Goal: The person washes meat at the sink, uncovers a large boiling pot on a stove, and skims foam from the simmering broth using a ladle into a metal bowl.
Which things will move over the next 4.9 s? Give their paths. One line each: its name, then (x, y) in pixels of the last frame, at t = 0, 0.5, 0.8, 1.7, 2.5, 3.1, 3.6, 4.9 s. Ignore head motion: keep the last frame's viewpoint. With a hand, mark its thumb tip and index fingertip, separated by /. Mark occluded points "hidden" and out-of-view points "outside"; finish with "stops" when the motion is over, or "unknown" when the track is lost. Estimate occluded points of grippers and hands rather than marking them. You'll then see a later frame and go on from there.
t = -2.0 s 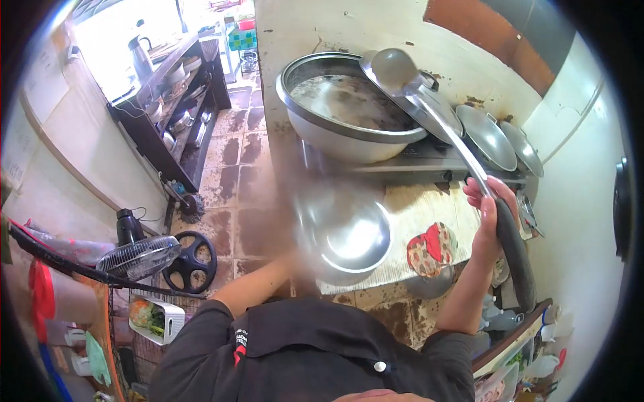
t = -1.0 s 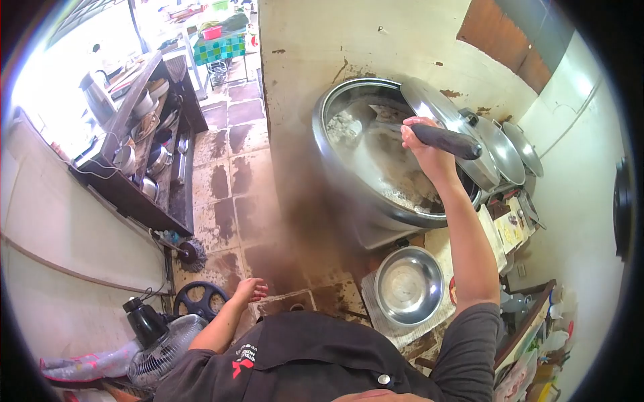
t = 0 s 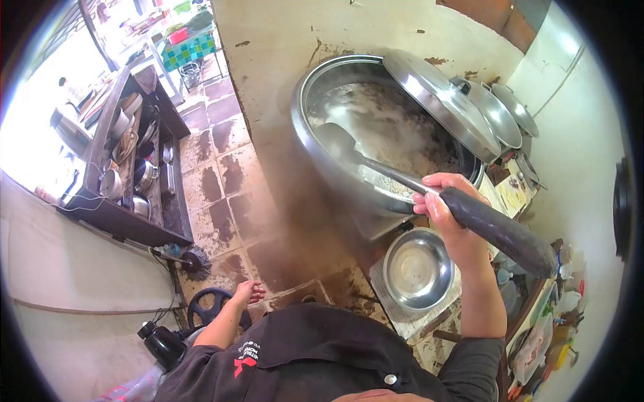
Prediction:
long metal ladle with black handle: (404, 180) (436, 215) (468, 196) (526, 314) (549, 303) (487, 227) (494, 201) (454, 164)
left hand: (255, 283)/(259, 283) (255, 282)/(258, 282) (261, 284)/(263, 285) (289, 284)/(291, 284) (281, 301)/(283, 299) (270, 304)/(271, 304) (263, 291)/(264, 290) (252, 297)/(253, 298)
right hand: (430, 197)/(429, 184) (468, 244)/(466, 222) (518, 196)/(504, 190) (561, 345)/(559, 335) (536, 388)/(547, 370) (487, 261)/(494, 250) (512, 216)/(513, 205) (490, 150)/(479, 153)

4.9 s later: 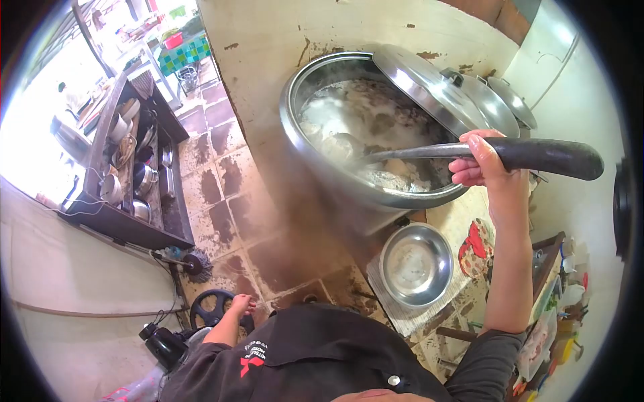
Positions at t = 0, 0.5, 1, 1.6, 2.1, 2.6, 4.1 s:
long metal ladle with black handle: (438, 152) (434, 121) (390, 109) (428, 160) (534, 195) (553, 287) (490, 177)
left hand: (250, 297)/(252, 298) (252, 295)/(253, 295) (250, 297)/(251, 298) (253, 298)/(254, 299) (263, 298)/(265, 298) (277, 297)/(277, 296) (200, 32)/(175, 23)
right hand: (475, 135)/(465, 139) (467, 102)/(461, 109) (403, 98)/(401, 97) (460, 147)/(453, 147) (590, 197)/(570, 190) (599, 304)/(591, 295) (559, 186)/(543, 180)

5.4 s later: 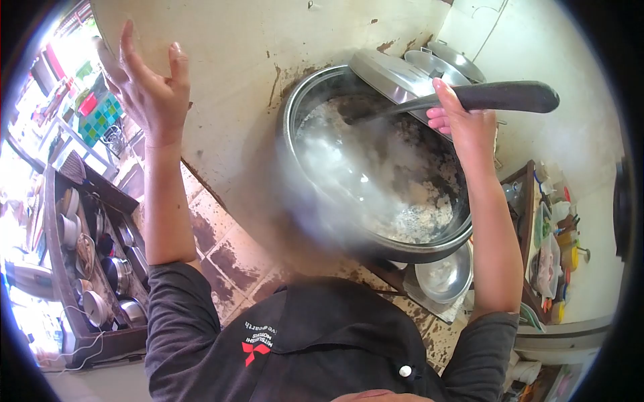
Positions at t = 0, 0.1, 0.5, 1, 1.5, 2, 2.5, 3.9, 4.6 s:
long metal ladle with black handle: (418, 104) (414, 101) (400, 97) (396, 113) (422, 175) (496, 237) (549, 267) (517, 241) (436, 117)
left hand: (179, 42)/(136, 18) (181, 44)/(137, 20) (179, 44)/(138, 20) (183, 44)/(144, 21) (181, 44)/(147, 22) (180, 45)/(144, 24) (183, 40)/(146, 21) (163, 54)/(131, 31) (155, 62)/(140, 44)
right hand: (434, 81)/(439, 91) (430, 78)/(434, 90) (409, 75)/(417, 87) (417, 91)/(418, 101) (460, 166)/(452, 166) (553, 238)/(537, 230) unknown

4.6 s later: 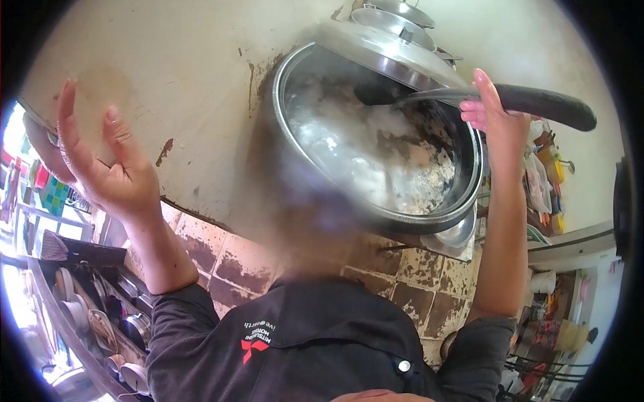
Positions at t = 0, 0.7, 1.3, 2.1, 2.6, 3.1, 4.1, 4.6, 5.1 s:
long metal ladle with black handle: (453, 94) (418, 77) (391, 74) (388, 73) (383, 89) (389, 123) (456, 214) (520, 207) (562, 233)
left hand: (108, 106)/(78, 89) (111, 110)/(103, 83) (108, 109)/(104, 82) (109, 110)/(107, 83) (107, 111)/(104, 83) (110, 111)/(105, 84) (111, 113)/(92, 85) (130, 98)/(41, 124) (128, 92)/(51, 116)
right hand: (475, 73)/(474, 85) (408, 59)/(432, 82) (380, 65)/(406, 89) (396, 54)/(403, 71) (394, 69)/(399, 79) (407, 115)/(411, 118) (510, 225)/(501, 213) (577, 219)/(564, 209) (602, 263)/(594, 252)

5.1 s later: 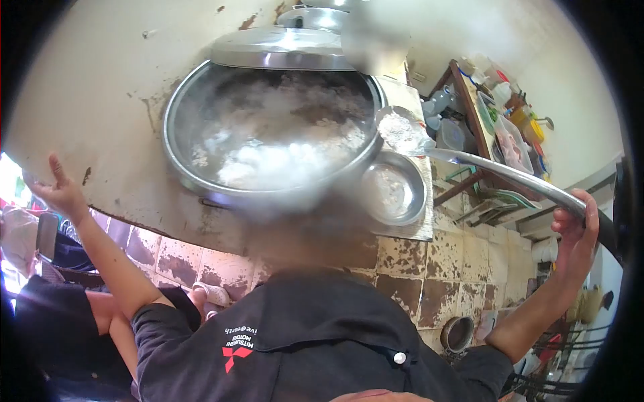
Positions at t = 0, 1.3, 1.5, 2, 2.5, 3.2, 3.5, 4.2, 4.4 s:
long metal ladle with black handle: (513, 175) (453, 106) (384, 83) (291, 79) (307, 96) (355, 108) (358, 88) (369, 112) (376, 117)
left hand: (53, 150)/(27, 165) (45, 178)/(46, 181) (45, 174)/(46, 179) stops
right hand: (591, 202)/(574, 190) (556, 175)/(548, 161) (495, 106)/(474, 90) (320, 76)/(310, 67) (335, 91)/(325, 83) (393, 81)/(379, 83) (410, 59)/(393, 61) (413, 94)/(399, 89) (421, 100)/(405, 96)

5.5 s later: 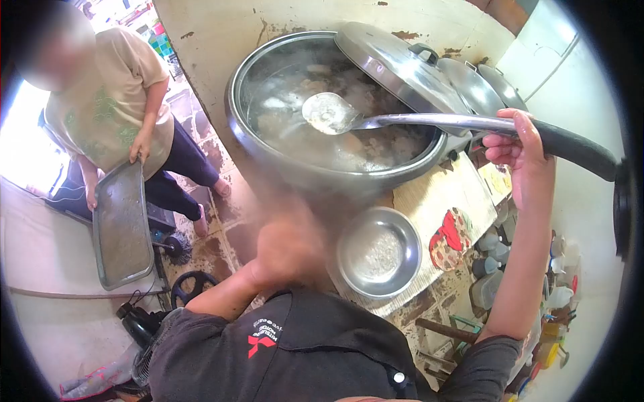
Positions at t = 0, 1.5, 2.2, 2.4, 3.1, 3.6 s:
long metal ladle with black handle: (453, 121) (464, 326) (535, 182) (527, 160) (448, 107) (434, 107)
left hand: (303, 233)/(319, 229) (336, 297)/(335, 287) (320, 314)/(316, 307) (337, 338)/(331, 333) (349, 368)/(350, 366) (350, 366)/(352, 365)
right hand: (520, 114)/(500, 114) (467, 344)/(475, 336) (575, 210)/(567, 194) (539, 170)/(534, 155) (456, 111)/(443, 98) (440, 117)/(425, 103)

